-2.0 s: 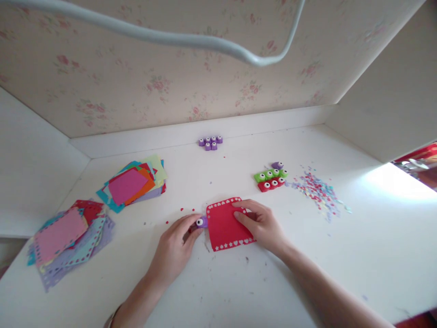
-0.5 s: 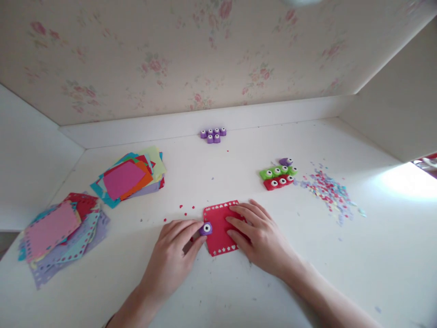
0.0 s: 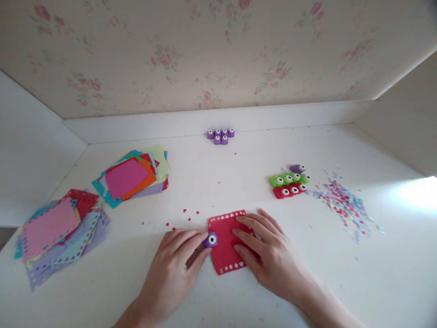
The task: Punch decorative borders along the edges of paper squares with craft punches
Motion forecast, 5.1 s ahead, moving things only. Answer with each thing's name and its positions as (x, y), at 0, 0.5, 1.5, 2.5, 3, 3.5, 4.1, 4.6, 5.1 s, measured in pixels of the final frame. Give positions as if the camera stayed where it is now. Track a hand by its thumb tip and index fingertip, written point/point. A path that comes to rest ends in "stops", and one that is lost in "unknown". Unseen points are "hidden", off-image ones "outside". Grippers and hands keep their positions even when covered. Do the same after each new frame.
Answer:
red paper square: (229, 242) (229, 243) (232, 244) (233, 251) (236, 251) (237, 251) (239, 241) (254, 224) (248, 218)
purple craft punch: (211, 241) (211, 241) (213, 239) (222, 201) (287, 164) (292, 169) stops
purple craft punch: (225, 139) (225, 139) (225, 139) (225, 139) (225, 139) (225, 139) (227, 152) (230, 163) (205, 206)
left hand: (207, 248)/(211, 235) (207, 248)/(210, 236) (210, 234)/(208, 239) (226, 210)/(228, 198) (297, 167)/(292, 161) (294, 168)/(292, 161) (232, 150)/(232, 142) (234, 163)/(230, 160) (208, 210)/(210, 204)
right hand: (242, 243)/(232, 234) (242, 244)/(230, 234) (241, 246)/(231, 237) (241, 253)/(233, 245) (241, 248)/(235, 240) (242, 247)/(236, 237) (248, 230)/(246, 218) (266, 212)/(261, 196) (258, 220)/(254, 208)

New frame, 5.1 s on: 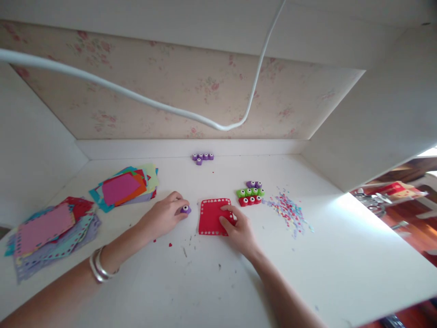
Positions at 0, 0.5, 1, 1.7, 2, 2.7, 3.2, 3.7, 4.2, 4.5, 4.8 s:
red paper square: (216, 217) (210, 223) (208, 224) (205, 228) (204, 229) (203, 228) (203, 228) (204, 230) stops
purple craft punch: (185, 210) (186, 225) (186, 226) (189, 230) (189, 230) (190, 229) (190, 229) (190, 230) (172, 218) (207, 195) (238, 180)
left hand: (186, 212)/(189, 208) (184, 230)/(187, 220) (184, 231)/(189, 223) (186, 235)/(190, 223) (185, 235)/(189, 225) (185, 235)/(190, 226) (191, 226)/(192, 227) (191, 226)/(190, 229) (176, 217)/(178, 214) (210, 193)/(211, 191) (241, 182)/(242, 179)
right hand: (222, 218)/(221, 210) (214, 222)/(216, 215) (214, 222)/(214, 216) (215, 229)/(211, 214) (211, 235)/(206, 225) (211, 235)/(204, 225) (210, 234)/(204, 225) (211, 235)/(204, 226) stops

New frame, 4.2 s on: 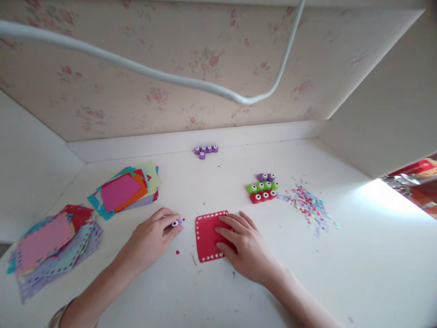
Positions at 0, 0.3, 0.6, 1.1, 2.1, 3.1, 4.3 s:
red paper square: (213, 236) (215, 236) (216, 236) (217, 236) (222, 239) (222, 218) (222, 223)
purple craft punch: (176, 223) (212, 194) (247, 175) (257, 178) stops
purple craft punch: (202, 155) (202, 155) (202, 155) (202, 155) (197, 172) (198, 227) (200, 229)
left hand: (180, 222)/(182, 218) (217, 192)/(218, 190) (251, 176)/(253, 173) (259, 174)/(260, 171) (199, 174)/(198, 172) (196, 234)/(201, 222) (198, 234)/(204, 222)
right hand: (221, 242)/(215, 232) (220, 242)/(216, 233) (220, 242)/(217, 233) (221, 243)/(218, 233) (238, 217)/(234, 207) (231, 218)/(231, 206) (234, 225)/(230, 212)

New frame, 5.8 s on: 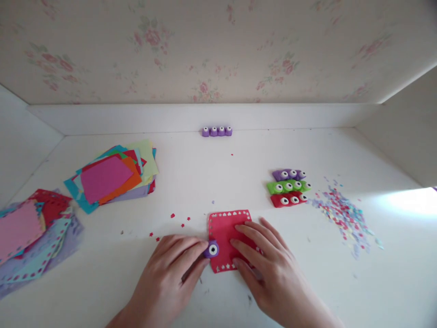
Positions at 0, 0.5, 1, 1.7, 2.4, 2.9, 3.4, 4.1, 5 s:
red paper square: (231, 241) (230, 240) (230, 240) (231, 245) (238, 249) (239, 247) (243, 246) (246, 245) (241, 230)
purple craft punch: (212, 250) (212, 249) (214, 248) (208, 251) (252, 182) (272, 175) stops
purple craft punch: (206, 131) (206, 131) (206, 131) (206, 131) (206, 131) (206, 131) (206, 131) (199, 141) (199, 242)
left hand: (203, 258)/(210, 246) (203, 254)/(211, 246) (205, 263)/(220, 250) (198, 263)/(215, 255) (253, 183)/(261, 172) (270, 172)/(280, 171) (234, 144)/(239, 143) (200, 141)/(198, 140) (196, 252)/(201, 236)
right hand: (241, 257)/(230, 246) (241, 258)/(231, 246) (242, 258)/(230, 245) (241, 263)/(230, 249) (242, 268)/(237, 256) (243, 267)/(238, 254) (251, 250)/(245, 239) (258, 242)/(251, 222) (249, 244)/(243, 225)

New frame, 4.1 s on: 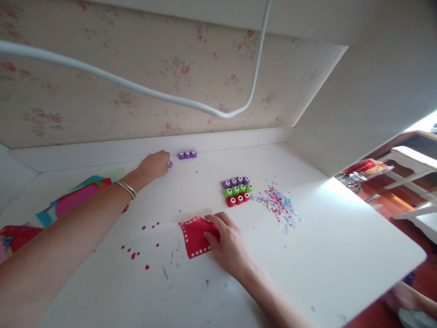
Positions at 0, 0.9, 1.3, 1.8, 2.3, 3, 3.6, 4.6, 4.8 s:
red paper square: (201, 236) (195, 224) (193, 226) (192, 228) stops
purple craft punch: (169, 164) (165, 241) (165, 243) (166, 243) (167, 244) (170, 247) (171, 248) (171, 247) (173, 251)
left hand: (169, 164)/(168, 163) (162, 249)/(166, 236) (163, 251)/(168, 237) (163, 251)/(169, 238) (165, 249)/(171, 238) (165, 254)/(172, 243) (165, 254)/(172, 243) (164, 254)/(172, 244) (164, 257)/(175, 247)
right hand: (210, 232)/(204, 218) (199, 232)/(198, 222) (198, 233)/(196, 223) (199, 235)/(194, 228) (198, 239)/(191, 232) (201, 238)/(193, 232) (201, 234)/(193, 225) (196, 243)/(188, 232) (196, 242)/(190, 229)

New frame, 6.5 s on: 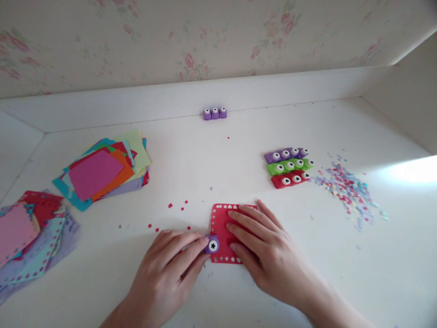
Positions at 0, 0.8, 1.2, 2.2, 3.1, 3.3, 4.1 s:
red paper square: (234, 233) (234, 232) (234, 231) (236, 235) (240, 242) (238, 241) (240, 244)
purple craft punch: (212, 245) (212, 245) (213, 242) (197, 236) (269, 145) (291, 134) (297, 144)
left hand: (203, 251)/(211, 241) (203, 252)/(210, 241) (207, 253)/(220, 245) (192, 247)/(199, 233) (273, 149)/(276, 142) (292, 137)/(296, 136) (246, 113)/(251, 109)

